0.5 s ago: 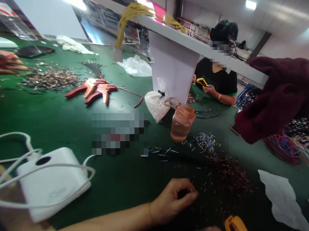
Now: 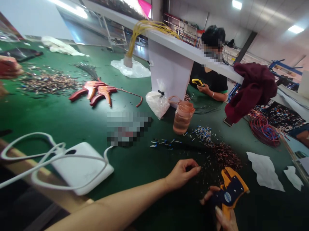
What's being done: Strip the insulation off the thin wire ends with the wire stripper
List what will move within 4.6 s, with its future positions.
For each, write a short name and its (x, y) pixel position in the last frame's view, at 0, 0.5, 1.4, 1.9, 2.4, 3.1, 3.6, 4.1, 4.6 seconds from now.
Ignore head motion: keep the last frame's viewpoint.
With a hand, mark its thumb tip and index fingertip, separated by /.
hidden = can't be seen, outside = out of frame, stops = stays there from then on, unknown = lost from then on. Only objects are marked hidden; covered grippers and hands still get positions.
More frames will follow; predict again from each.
yellow and navy wire stripper: (229, 194) (229, 205) (223, 203) (224, 199) (226, 196) (225, 198) (221, 197) (218, 199) (220, 202)
thin black wire: (200, 167) (200, 167) (201, 168) (201, 167) (201, 167) (198, 161) (199, 164) (201, 169) (202, 172)
left hand: (202, 169)/(197, 174) (203, 170)/(197, 174) (204, 169)/(196, 175) (203, 169)/(196, 174) (203, 169)/(196, 174) (200, 163)/(195, 169) (202, 166)/(196, 171) (204, 173)/(198, 175) (205, 175)/(198, 179)
right hand: (215, 206)/(211, 191) (214, 214)/(212, 193) (211, 222)/(208, 197) (217, 220)/(209, 198) (219, 213)/(210, 194) (213, 216)/(208, 199) (214, 216)/(207, 200) (211, 222)/(203, 203) (210, 219)/(204, 218)

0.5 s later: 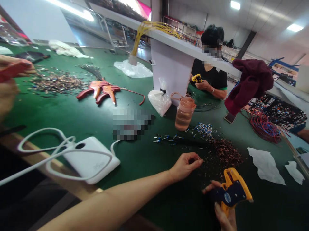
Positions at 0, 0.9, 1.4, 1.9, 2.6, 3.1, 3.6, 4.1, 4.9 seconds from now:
yellow and navy wire stripper: (231, 194) (224, 193) (226, 190) (227, 187) (226, 188) (223, 187) (220, 189) (222, 191) (224, 188)
thin black wire: (202, 160) (203, 160) (202, 159) (202, 160) (200, 153) (201, 156) (203, 160) stops
left hand: (205, 162)/(199, 166) (205, 161)/(199, 167) (205, 161)/(199, 166) (205, 161)/(199, 166) (202, 155)/(197, 161) (204, 157)/(198, 163) (206, 163)/(200, 167) stops
right hand: (216, 203)/(214, 184) (213, 210)/(210, 188) (219, 208)/(211, 189) (221, 201)/(212, 186) (216, 204)/(210, 190) (216, 204)/(209, 190) (214, 209)/(206, 193) (213, 206)/(207, 206) (219, 203)/(211, 207)

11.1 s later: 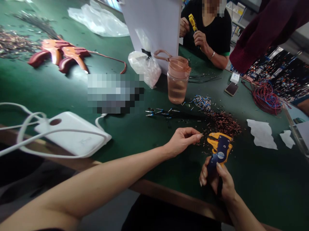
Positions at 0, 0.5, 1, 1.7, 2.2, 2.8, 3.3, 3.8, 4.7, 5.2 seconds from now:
yellow and navy wire stripper: (221, 153) (218, 156) (219, 157) (224, 154) (222, 154) (219, 153) (219, 155) (222, 155) (245, 149) (251, 150)
thin black wire: (202, 135) (203, 136) (204, 137) (202, 134) (204, 138) (208, 150) (210, 153) (210, 152) hidden hidden
left hand: (204, 137)/(200, 140) (204, 138)/(201, 141) (205, 140)/(202, 143) (203, 136)/(200, 139) (204, 141)/(202, 144) (209, 151)/(207, 155) (209, 155)/(210, 158) (208, 153)/(209, 157) (193, 124)/(196, 119) (192, 125)/(195, 122)
right hand: (217, 164)/(207, 166) (213, 167)/(201, 163) (213, 166)/(205, 171) (219, 163)/(208, 157) (214, 163)/(207, 156) (209, 163)/(202, 165) (209, 162)/(205, 171) (213, 160)/(207, 167) (238, 151)/(233, 147) (238, 151)/(238, 146)

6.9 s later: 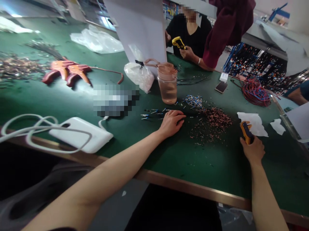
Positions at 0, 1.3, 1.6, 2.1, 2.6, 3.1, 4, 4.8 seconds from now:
bundle of black wires with blue tips: (165, 116) (159, 120) (158, 118) (161, 121) (161, 123) (160, 123) (161, 124) (167, 127)
left hand: (183, 120)/(186, 117) (183, 116)/(180, 117) (182, 113)/(181, 113) (184, 120)/(182, 120) (184, 120)/(182, 121) (184, 121)/(183, 121) (185, 121)/(184, 120) (190, 136)/(188, 135)
right hand: (240, 137)/(250, 135) (202, 136)/(202, 139) (206, 132)/(204, 133) (204, 125)/(204, 128) (203, 120)/(201, 123) (197, 100)/(195, 101) (196, 116)/(195, 117) (202, 120)/(199, 121)

